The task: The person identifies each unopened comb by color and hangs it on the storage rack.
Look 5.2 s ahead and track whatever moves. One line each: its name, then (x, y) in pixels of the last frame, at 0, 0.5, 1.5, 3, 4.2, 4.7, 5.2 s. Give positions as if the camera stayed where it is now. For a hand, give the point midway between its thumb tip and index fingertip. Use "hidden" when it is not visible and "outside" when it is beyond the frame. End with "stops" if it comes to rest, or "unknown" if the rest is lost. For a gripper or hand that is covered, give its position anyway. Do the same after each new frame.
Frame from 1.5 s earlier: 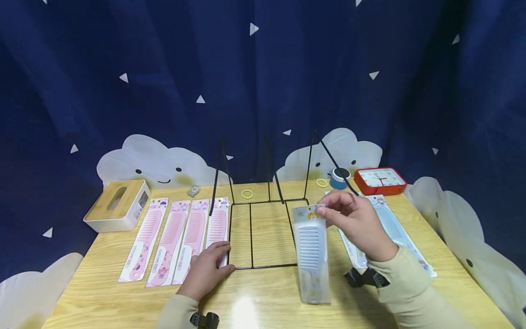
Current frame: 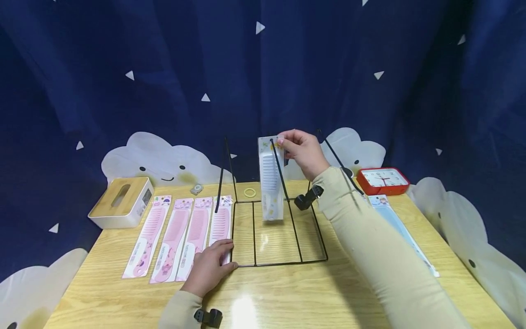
packaged light blue wide-tooth comb: (271, 178) (265, 141) stops
packaged light blue wide-tooth comb: (359, 229) (359, 229) (344, 230) (283, 230) (266, 179) stops
packaged blue fine-tooth comb: (364, 207) (364, 207) (364, 207) (364, 207) (364, 207) (364, 207) (358, 230)
right hand: (280, 139) (305, 157) (338, 194) (289, 187) (292, 158) (354, 186) (361, 199)

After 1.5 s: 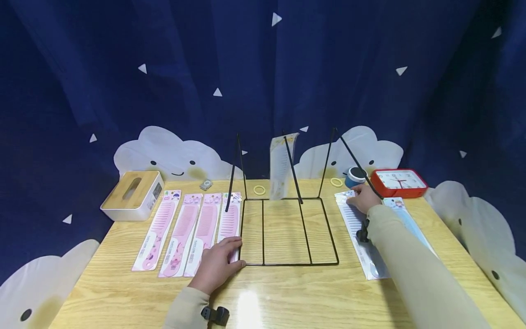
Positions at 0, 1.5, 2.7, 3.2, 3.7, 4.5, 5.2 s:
packaged light blue wide-tooth comb: (358, 234) (297, 232) (279, 179) stops
packaged blue fine-tooth comb: (399, 230) (399, 230) (399, 230) (399, 230) (379, 238) (373, 246) (322, 255)
right hand: (351, 195) (303, 188) (305, 157) (369, 187) (375, 201) (374, 209) (328, 201)

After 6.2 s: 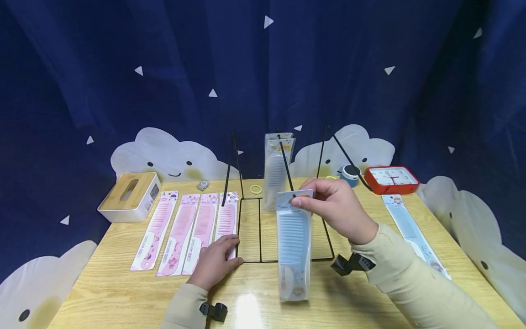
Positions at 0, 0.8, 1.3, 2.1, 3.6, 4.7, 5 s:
packaged blue fine-tooth comb: (293, 246) (278, 187) (277, 151) stops
packaged blue fine-tooth comb: (413, 234) (413, 234) (413, 234) (401, 222) (303, 257) (283, 203) (284, 198)
right hand: (297, 202) (284, 157) (302, 168) (398, 204) (308, 208) (292, 166) (293, 165)

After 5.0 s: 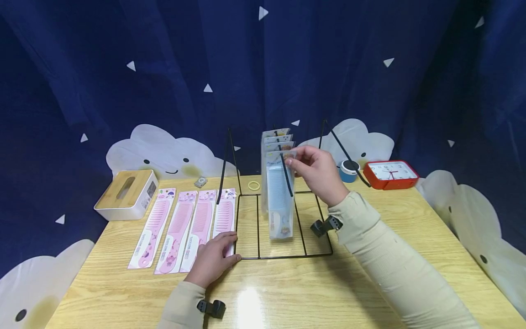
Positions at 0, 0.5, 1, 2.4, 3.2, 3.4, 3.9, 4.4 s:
packaged pink wide-tooth comb: (224, 219) (224, 219) (224, 219) (222, 230) (221, 245) (221, 244) (222, 254) (231, 254)
left hand: (241, 246) (242, 246) (242, 246) (225, 196) (221, 197) (223, 201) (222, 204) (216, 217)
right hand: (289, 161) (301, 173) (325, 225) (323, 239) stops

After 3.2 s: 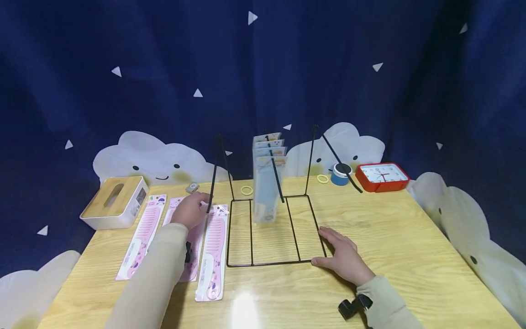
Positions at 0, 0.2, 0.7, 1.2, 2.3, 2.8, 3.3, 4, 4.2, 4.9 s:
packaged pink wide-tooth comb: (214, 251) (214, 251) (214, 261) (222, 263) (225, 206) (223, 178) (226, 172) stops
packaged pink fine-tooth comb: (194, 249) (194, 249) (194, 249) (194, 249) (194, 249) (194, 249) (194, 249) (198, 254) (200, 274) (216, 305)
left hand: (213, 202) (215, 207) (214, 210) (206, 225) (216, 168) (219, 141) (208, 156) (205, 214) (206, 225) (209, 243)

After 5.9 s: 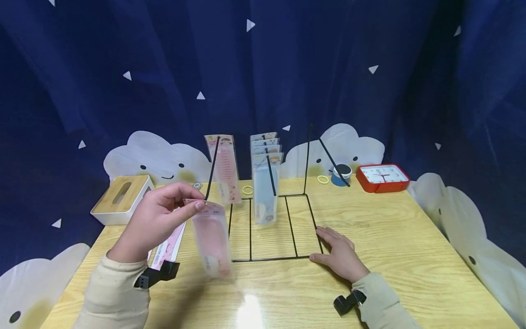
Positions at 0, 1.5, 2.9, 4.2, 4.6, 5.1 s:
packaged pink fine-tooth comb: (212, 239) (224, 183) (225, 174) stops
packaged pink fine-tooth comb: (172, 244) (172, 244) (186, 273) (214, 240) (216, 222) (222, 186)
left hand: (204, 204) (216, 148) (196, 224) (206, 204) (211, 179) (212, 155)

